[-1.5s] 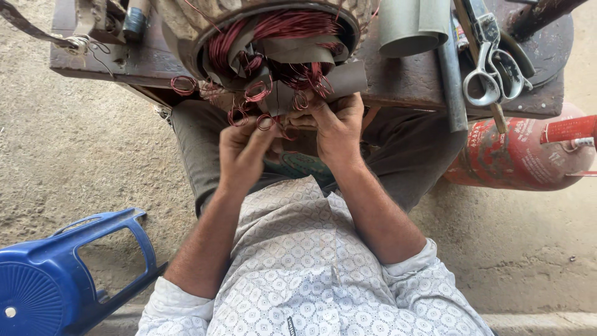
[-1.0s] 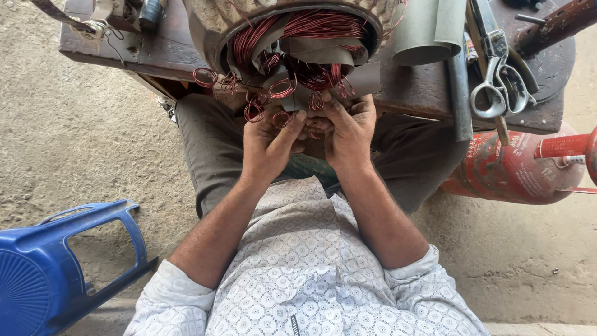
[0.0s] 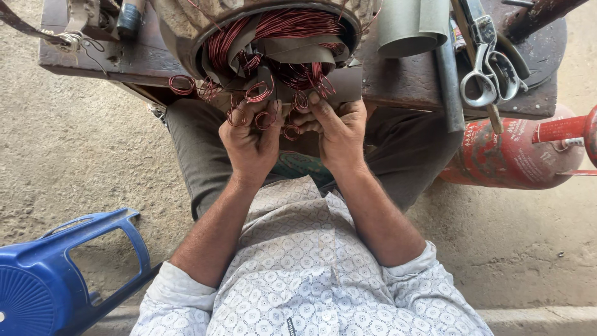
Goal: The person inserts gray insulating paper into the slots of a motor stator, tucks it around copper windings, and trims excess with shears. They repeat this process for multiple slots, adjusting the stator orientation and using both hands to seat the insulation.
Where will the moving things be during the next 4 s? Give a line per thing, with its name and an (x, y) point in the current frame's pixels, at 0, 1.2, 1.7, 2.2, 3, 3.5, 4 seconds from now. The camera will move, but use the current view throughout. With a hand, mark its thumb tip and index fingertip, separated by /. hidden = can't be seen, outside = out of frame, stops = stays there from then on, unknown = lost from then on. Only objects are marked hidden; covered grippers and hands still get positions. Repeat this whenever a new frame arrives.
gray insulating paper piece: (328, 86) (330, 69) (333, 68) (334, 65) (334, 70) (338, 66) (337, 63)
left hand: (278, 104)/(273, 106) (279, 95)/(282, 106) (282, 92)/(280, 109) (285, 88)/(290, 100) (282, 101)/(284, 105) (273, 131)/(266, 124) (303, 128)/(293, 115)
right hand: (316, 96)/(314, 92) (337, 82)/(343, 85) (324, 84)/(319, 89) (328, 75)/(323, 79) (329, 76)/(332, 82) (354, 79)/(360, 73) (348, 70)/(355, 57)

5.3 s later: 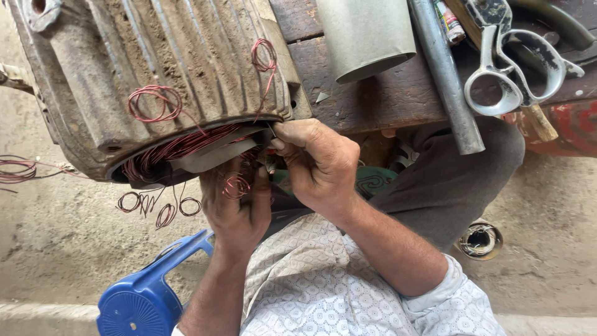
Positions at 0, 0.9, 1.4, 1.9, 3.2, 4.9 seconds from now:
motor stator with copper windings: (163, 84) (163, 84) (163, 84) (163, 84) (163, 84) (209, 95)
gray insulating paper piece: (261, 140) (253, 137) (255, 128) (245, 131) (263, 115) (237, 112)
left hand: (262, 171)/(240, 148) (253, 163)/(232, 146) (261, 241)/(242, 231) (251, 238)/(236, 228) (271, 200)/(257, 175) (183, 152)/(127, 115)
right hand: (282, 136)/(278, 127) (271, 132)/(272, 131) (289, 140)/(276, 130) (272, 136)/(272, 137) (285, 123)/(286, 109) (243, 138)/(276, 57)

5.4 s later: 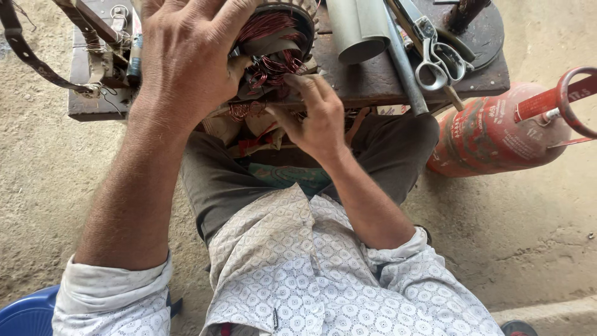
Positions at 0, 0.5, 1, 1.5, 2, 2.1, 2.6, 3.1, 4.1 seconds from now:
motor stator with copper windings: (257, 39) (252, 44) (248, 50) (223, 48) stops
right hand: (276, 105)/(291, 81) (320, 34)/(316, 36) (285, 112)/(288, 103) (295, 105)/(293, 96) (297, 97)/(295, 87) (299, 88)/(295, 80) (291, 103)/(303, 74) (298, 80)/(301, 88) (283, 88)/(317, 44)

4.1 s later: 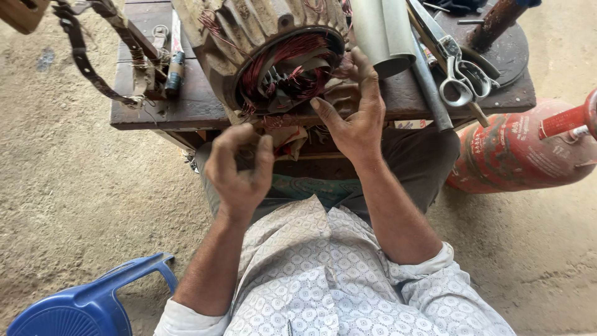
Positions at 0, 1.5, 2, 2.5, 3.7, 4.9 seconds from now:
large metal shears: (452, 58) (452, 57) (469, 82) (445, 88) (448, 53) (448, 53)
left hand: (264, 135)/(250, 130) (298, 68)/(307, 68) (295, 69)/(304, 68) (305, 86)/(298, 62) (301, 68)/(307, 68) (294, 70)/(303, 68)
right hand: (315, 102)/(348, 62) (453, 82)/(462, 71) (472, 104)/(477, 106) (448, 119)/(454, 119) (332, 68)/(331, 64) (340, 67)/(332, 54)

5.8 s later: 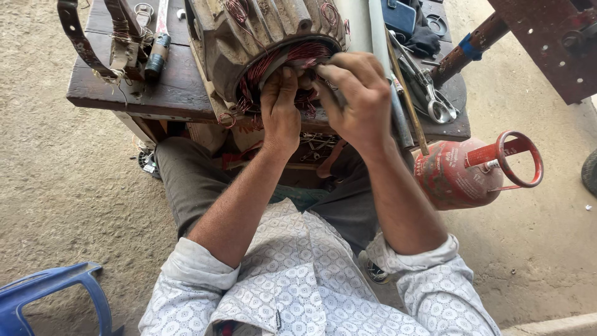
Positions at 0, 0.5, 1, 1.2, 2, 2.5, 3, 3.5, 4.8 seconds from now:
large metal shears: (427, 86) (427, 86) (432, 84) (431, 88) (394, 139) (379, 126) (368, 118) (376, 117) (380, 127)
right hand: (322, 80)/(327, 70) (391, 69)/(395, 68) (429, 102)/(435, 86) (433, 106)/(441, 101) (420, 175)/(422, 176) (416, 156)/(414, 161) (406, 153)/(412, 154) (419, 147)/(421, 154) (413, 166)/(418, 162)

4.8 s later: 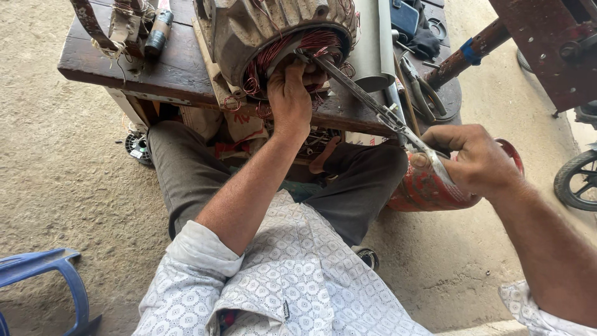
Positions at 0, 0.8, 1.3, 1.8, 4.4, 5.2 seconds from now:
motor stator with copper windings: (278, 45) (278, 45) (278, 45) (278, 45) (302, 46) (302, 39)
gray insulating paper piece: (300, 54) (308, 56) (312, 58) (321, 60) hidden hidden
large metal shears: (392, 119) (397, 137) (395, 136) (432, 104) (421, 77) (421, 77)
left hand: (299, 62)/(314, 66) (298, 48)/(304, 45) (306, 78)/(313, 79) (330, 78)/(327, 57) (298, 10)/outside (295, 10)/outside
right hand: (415, 161)/(419, 158) (411, 182)/(418, 171) (411, 180)/(418, 173) (424, 144)/(438, 140) (409, 51)/(411, 40) (310, 101)/(322, 83)

